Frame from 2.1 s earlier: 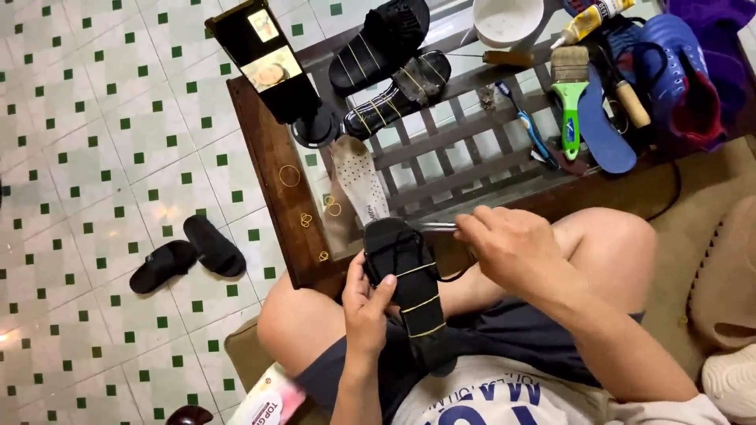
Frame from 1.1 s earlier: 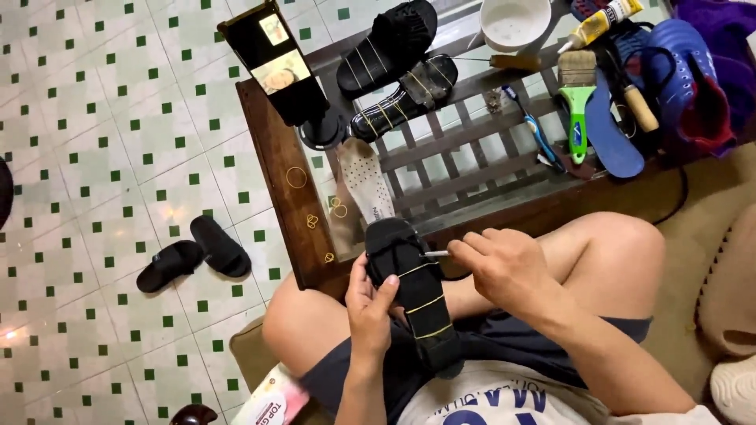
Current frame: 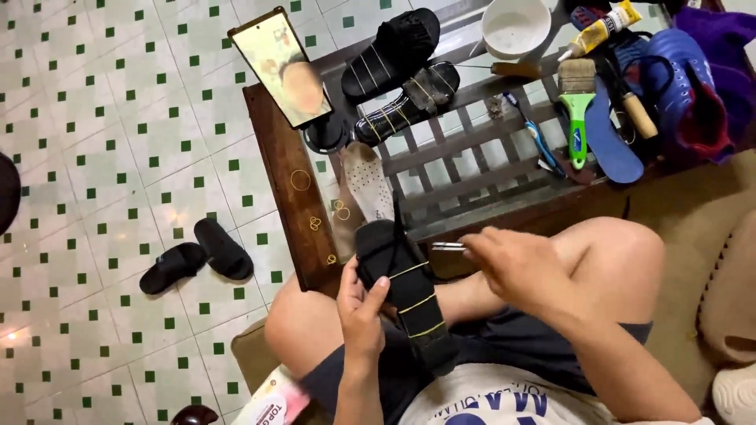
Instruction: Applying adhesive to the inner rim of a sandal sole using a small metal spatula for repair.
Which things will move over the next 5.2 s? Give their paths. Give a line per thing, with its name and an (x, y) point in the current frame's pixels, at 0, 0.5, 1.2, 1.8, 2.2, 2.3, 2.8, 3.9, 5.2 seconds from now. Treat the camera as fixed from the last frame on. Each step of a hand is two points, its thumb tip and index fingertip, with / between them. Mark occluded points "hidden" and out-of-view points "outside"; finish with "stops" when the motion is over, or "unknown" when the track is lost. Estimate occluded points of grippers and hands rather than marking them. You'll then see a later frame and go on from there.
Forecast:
black lace-up sandal with yellow rubber bands: (409, 295) (409, 295) (423, 309) (416, 304) (412, 297) (412, 298) (417, 299) (416, 306) (414, 294)
small metal tweezer-like spatula: (450, 247) (434, 259) (453, 207) (487, 204) (441, 262) (439, 261) (450, 235) hidden (435, 263)
left hand: (383, 283)/(368, 250) (382, 283)/(367, 251) (400, 292)/(392, 258) (388, 288)/(380, 261) (384, 285)/(372, 257) (385, 284)/(371, 256) (389, 284)/(377, 253) (392, 291)/(382, 260) (388, 282)/(373, 253)
right hand: (476, 255)/(466, 239) (454, 265)/(449, 253) (487, 204)/(475, 200) (521, 222)/(508, 211) (459, 270)/(455, 254) (457, 270)/(453, 254) (476, 234)/(471, 231) (576, 162)/(565, 150) (459, 272)/(447, 259)

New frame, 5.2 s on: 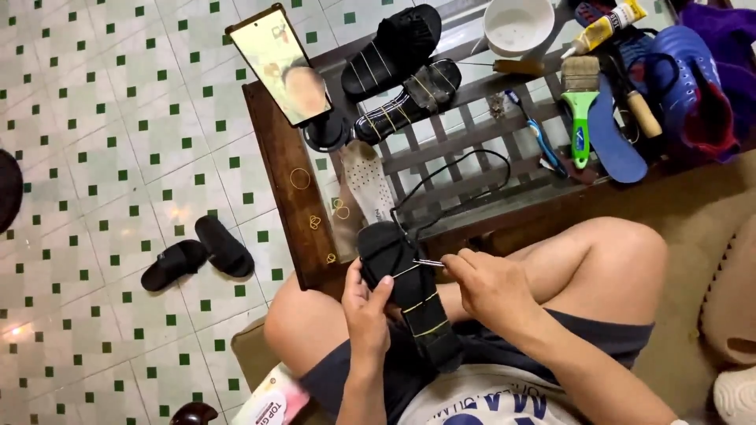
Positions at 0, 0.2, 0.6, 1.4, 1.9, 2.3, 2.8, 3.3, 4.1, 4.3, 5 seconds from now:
small metal tweezer-like spatula: (433, 263) (437, 255) (518, 177) (431, 264) (425, 270) (420, 265) (426, 283) (426, 295) (427, 301) (427, 301) (435, 299)
left hand: (386, 282)/(372, 252) (388, 283)/(375, 252) (395, 288)/(384, 257) (395, 286)/(378, 254) (397, 290)/(382, 256) (402, 292)/(394, 255) (396, 288)/(390, 256) (393, 284)/(385, 255) (407, 293)/(393, 261) (409, 296)/(393, 260) (402, 292)/(382, 254)
right hand: (457, 273)/(445, 259) (466, 263)/(451, 252) (538, 195)/(531, 180) (452, 273)/(447, 265) (443, 275)/(443, 267) (442, 269)/(442, 265) (450, 290)/(446, 281) (450, 300)/(447, 295) (456, 311)/(449, 302) (458, 311)/(449, 302) (457, 311)/(453, 297)

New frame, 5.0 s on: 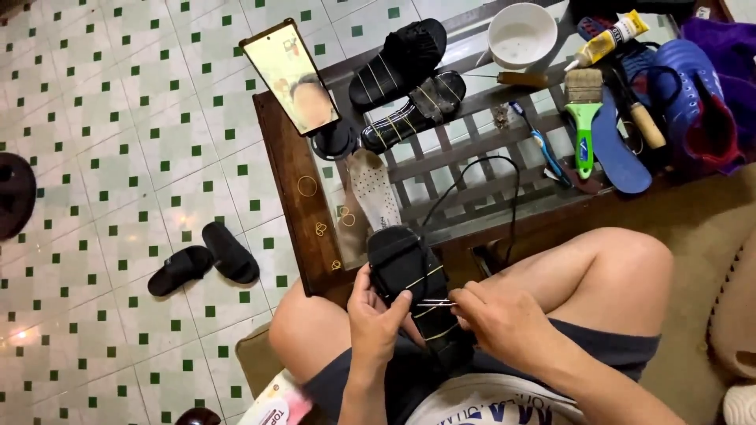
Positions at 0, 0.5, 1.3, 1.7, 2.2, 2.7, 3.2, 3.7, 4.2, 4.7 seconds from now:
small metal tweezer-like spatula: (438, 303) (454, 297) (451, 297) stops
right hand: (460, 315)/(456, 302) (476, 306)/(470, 293) (474, 304)/(468, 293) stops

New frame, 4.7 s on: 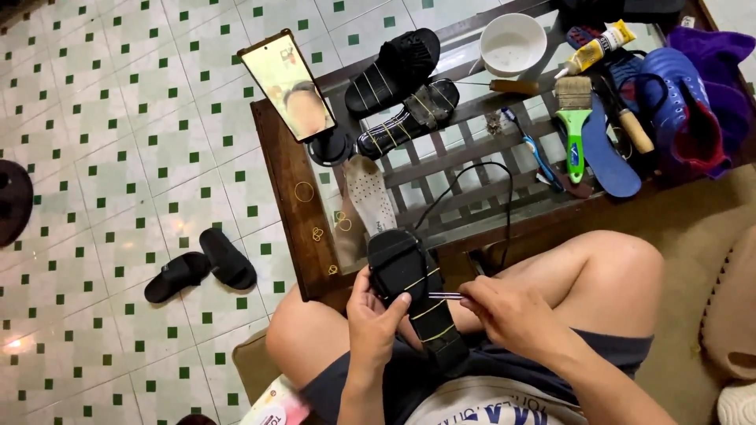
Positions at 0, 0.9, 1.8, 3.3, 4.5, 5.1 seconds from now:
black lace-up sandal with yellow rubber bands: (418, 297) (419, 299) (420, 299) (419, 313) (424, 331) (425, 335)
small metal tweezer-like spatula: (448, 296) (448, 296) (410, 296) (412, 301) (413, 291) (424, 274)
left hand: (405, 300)/(385, 261) (403, 301)/(385, 262) (410, 302)/(387, 262) (413, 304)/(386, 275) (418, 310)/(410, 278) (418, 310)/(417, 278)
right hand: (470, 304)/(467, 297) (469, 303)/(466, 297) (433, 295)/(416, 280) (432, 309)/(425, 296) (434, 304)/(426, 292) (441, 281)/(450, 276)

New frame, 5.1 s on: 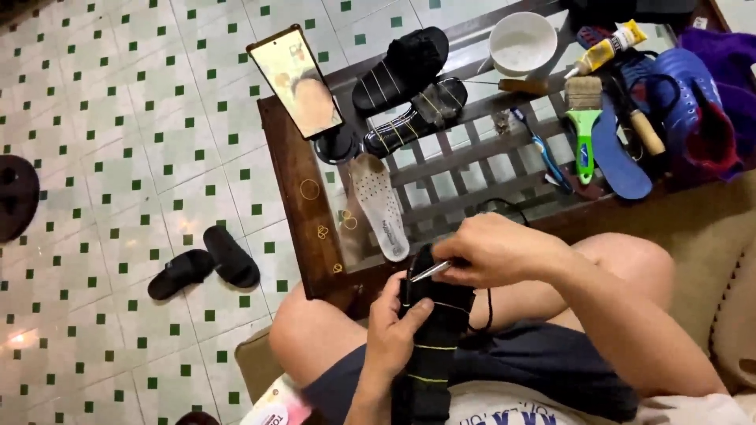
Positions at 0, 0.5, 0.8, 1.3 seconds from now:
small metal tweezer-like spatula: (432, 270) (458, 265) (447, 261) (469, 246)
left hand: (426, 307)/(424, 274) (411, 304)/(408, 274) stops
right hand: (449, 278)/(458, 272) (461, 285)/(452, 293) (449, 279)/(458, 285) (464, 267)/(472, 279)

